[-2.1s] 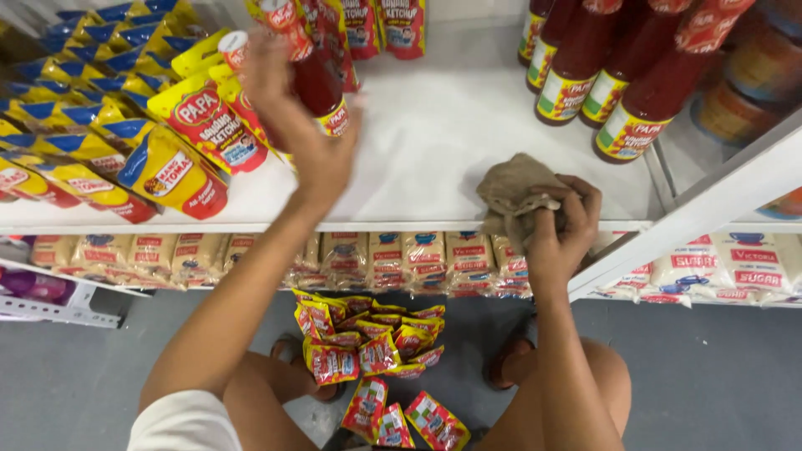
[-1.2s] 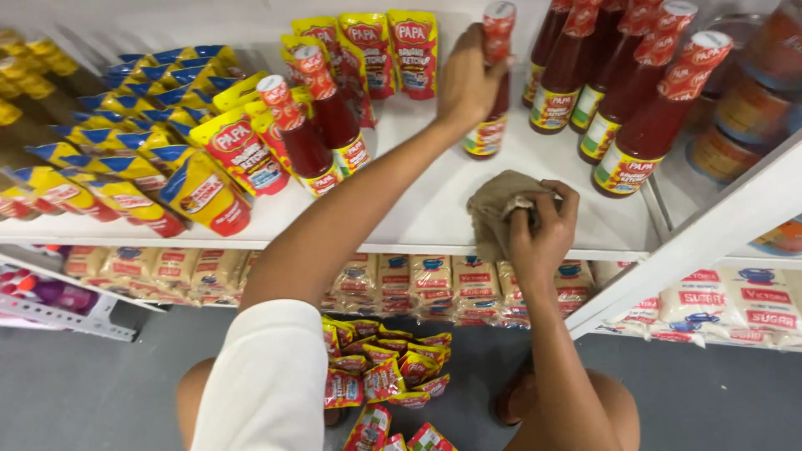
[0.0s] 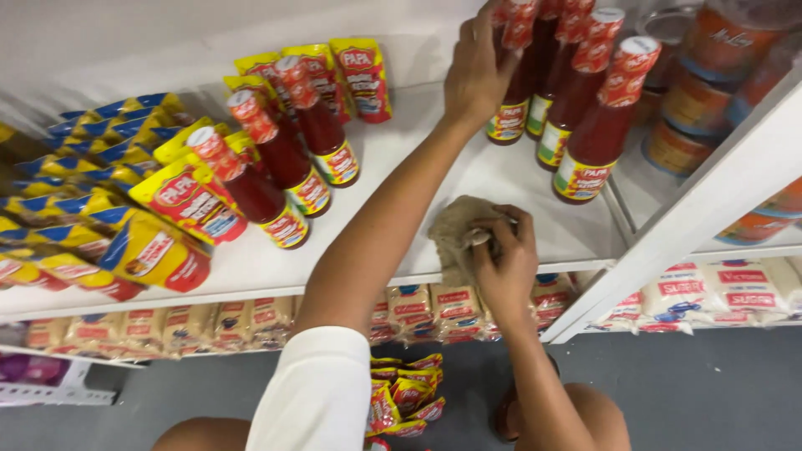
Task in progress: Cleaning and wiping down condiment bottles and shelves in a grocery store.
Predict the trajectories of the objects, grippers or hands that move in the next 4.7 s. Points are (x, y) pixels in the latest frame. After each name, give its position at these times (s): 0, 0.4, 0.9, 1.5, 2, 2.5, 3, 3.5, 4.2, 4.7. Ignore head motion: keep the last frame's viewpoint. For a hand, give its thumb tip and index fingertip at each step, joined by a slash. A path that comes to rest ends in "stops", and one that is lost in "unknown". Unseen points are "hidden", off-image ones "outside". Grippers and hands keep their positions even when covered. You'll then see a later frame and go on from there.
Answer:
brown cleaning cloth: (464, 234) (462, 239) (456, 238) (457, 237) (459, 245) (454, 244) (457, 237) (544, 247) (538, 237) (533, 238)
banana ketchup bottle: (513, 88) (490, 98) (368, 111) (350, 112) stops
banana ketchup bottle: (493, 71) (493, 71) (493, 71) (493, 71) (490, 85) (400, 135) (374, 138) (364, 134) stops
banana ketchup bottle: (598, 135) (598, 135) (598, 135) (598, 135) (598, 135) (598, 135) (598, 135) (607, 144) (416, 161) (346, 158)
left hand: (511, 58)/(494, 1) (487, 52)/(479, 32) (363, 61)/(359, 34) (473, 47)/(469, 18) (491, 54)/(481, 28) (400, 95)/(383, 52) (368, 97)/(341, 53) (646, 114)/(606, 72) (432, 133)/(406, 100) (348, 130)/(320, 110)
right hand: (480, 243)/(475, 227) (477, 244)/(472, 231) (473, 248)/(467, 231) (467, 253)/(466, 235) (474, 252)/(472, 235) (470, 256)/(465, 237) (478, 250)/(469, 233) (548, 246)/(570, 227) (541, 254)/(554, 230) (535, 255)/(550, 228)

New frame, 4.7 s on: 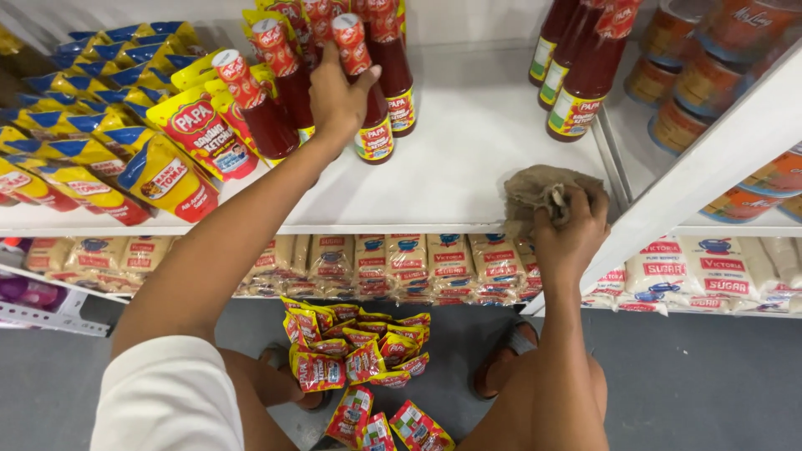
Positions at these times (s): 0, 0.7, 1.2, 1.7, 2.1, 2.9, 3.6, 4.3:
brown cleaning cloth: (544, 198) (540, 191) (546, 188) (534, 187) (532, 186) (522, 182) (519, 186) (516, 190)
banana ketchup bottle: (588, 75) (588, 75) (582, 79) (393, 127) (316, 127) (278, 214) stops
banana ketchup bottle: (564, 53) (564, 53) (564, 53) (564, 53) (564, 53) (564, 53) (490, 64) (436, 54)
left hand: (372, 72)/(346, 49) (560, 62)/(567, 12) (592, 58)/outside (401, 98)/(388, 30) (314, 96)/(295, 40) (569, 32)/outside (499, 25)/outside (559, 8)/outside
right hand: (544, 214)/(561, 189) (545, 207)/(564, 184) (551, 207)/(569, 183) (537, 202)/(549, 184) (532, 201)/(545, 181) (525, 200)/(543, 174) (520, 203)/(534, 176) (517, 206)/(530, 178)

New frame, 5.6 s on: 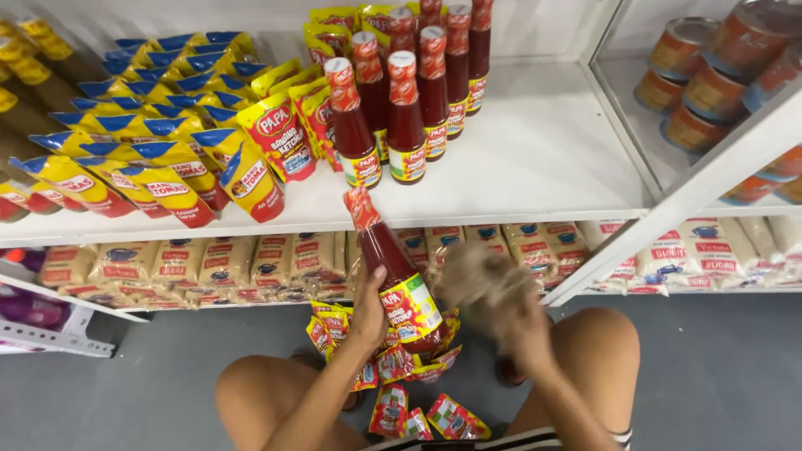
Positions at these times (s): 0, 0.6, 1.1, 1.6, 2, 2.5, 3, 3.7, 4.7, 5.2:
brown cleaning cloth: (482, 282) (421, 312) (415, 297) (394, 264) (407, 325) (418, 255) (432, 329) (400, 304) (423, 358) (503, 170)
banana ketchup bottle: (399, 278) (355, 301) (336, 307) (349, 323) (342, 316) (384, 347) (339, 319) (352, 281) (342, 319) (331, 313)
left hand: (381, 266)/(371, 251) (367, 306)/(370, 287) (352, 308)/(367, 287) (349, 312)/(376, 281) (364, 311)/(378, 291) (398, 328)/(406, 306) (335, 307)/(348, 265) (358, 284)/(371, 265) (358, 326)/(356, 283) (363, 315)/(350, 279)
right hand: (499, 309)/(504, 254) (388, 358)/(388, 315) (389, 340)/(384, 307) (373, 292)/(376, 256) (384, 373)/(376, 346) (421, 268)/(425, 247) (420, 325)/(419, 314) (373, 360)/(371, 314) (422, 328)/(406, 323) (485, 208)/(494, 189)

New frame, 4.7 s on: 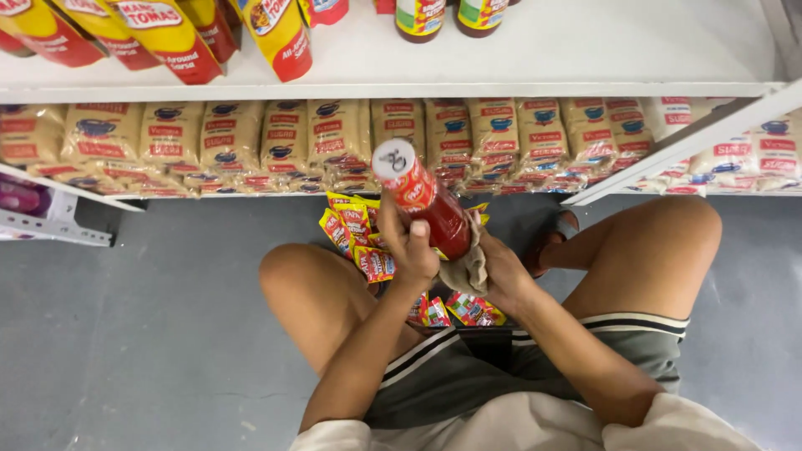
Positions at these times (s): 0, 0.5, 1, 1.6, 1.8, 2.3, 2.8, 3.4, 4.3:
brown cleaning cloth: (467, 263) (607, 23) (600, 23) stops
banana ketchup bottle: (434, 210) (429, 203) (468, 178) outside outside outside outside outside outside
left hand: (427, 224)/(416, 175) (438, 211)/(412, 169) (487, 191)/(442, 154) (482, 180)/(456, 144) (480, 186)/(460, 156) (463, 204)/(454, 192) (461, 221)/(446, 210) (436, 249)/(430, 230) (491, 186)/(493, 169)
right hand: (476, 230)/(455, 226) (597, 70)/(624, 36) (464, 180)/(482, 128) outside outside outside outside outside (684, 8)/outside

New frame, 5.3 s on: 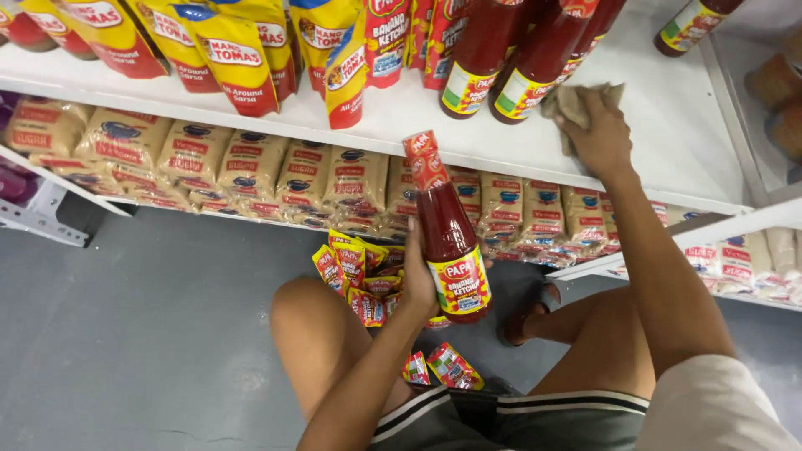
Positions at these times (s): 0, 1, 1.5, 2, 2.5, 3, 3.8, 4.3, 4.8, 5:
brown cleaning cloth: (581, 110) (462, 220) (457, 252) (460, 254) (481, 182) (451, 290) (458, 266) (457, 323) (467, 280) (434, 226)
banana ketchup bottle: (449, 238) (435, 230) (441, 241) (449, 250) (462, 284) (440, 243) (450, 249) (452, 260) (424, 229) (412, 227)
left hand: (402, 214)/(471, 227) (409, 230)/(440, 220) (413, 233)/(452, 236) (427, 244)/(452, 250) (440, 243)/(487, 280) (412, 235)/(439, 222) (428, 241)/(454, 224) (427, 255)/(443, 216) (404, 209)/(405, 205) (397, 231)/(416, 212)
right hand: (555, 120)/(577, 86) (442, 243)/(459, 204) (439, 260)/(473, 214) (454, 270)/(482, 220) (474, 193)/(496, 172) (429, 320)/(443, 283) (465, 286)/(485, 240) (477, 287)/(462, 275) (431, 319)/(442, 275) (407, 274)/(410, 219)

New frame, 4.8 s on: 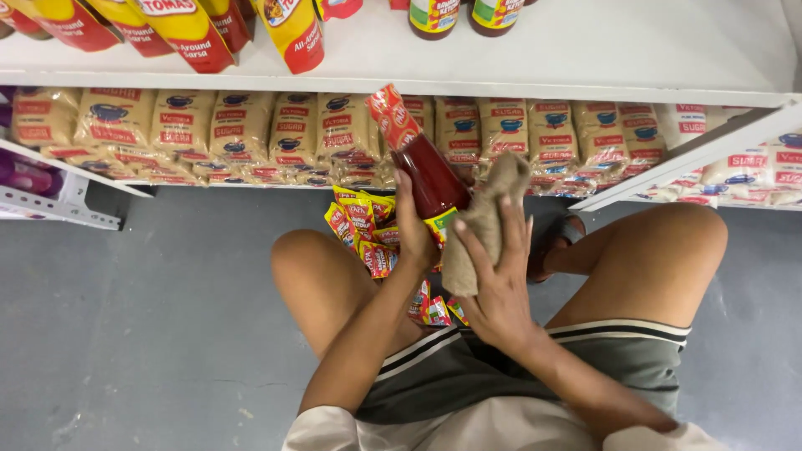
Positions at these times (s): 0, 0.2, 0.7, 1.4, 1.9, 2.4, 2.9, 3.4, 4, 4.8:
brown cleaning cloth: (482, 225) (437, 173) (469, 227) (477, 242) (460, 234) (465, 231) (458, 227) (469, 255) (480, 258) (491, 280)
banana ketchup bottle: (430, 178) (419, 178) (402, 187) (417, 183) (412, 182) (423, 185) (426, 185) (430, 189) (438, 200) (456, 201)
left hand: (404, 160)/(411, 157) (407, 185)/(424, 163) (374, 179)/(375, 143) (389, 161)/(397, 139) (397, 169)/(400, 149) (415, 171)/(418, 156) (421, 176)/(421, 161) (421, 176)/(420, 160) (426, 179)/(429, 164) (432, 177)/(456, 156)
right hand: (449, 270)/(451, 223) (415, 227)/(408, 168) (457, 221)/(442, 200) (479, 242)/(485, 203) (448, 248)/(456, 186) (449, 231)/(462, 188) (441, 227)/(463, 196) (448, 255)/(472, 224) (463, 255)/(485, 232) (460, 243)/(480, 210)

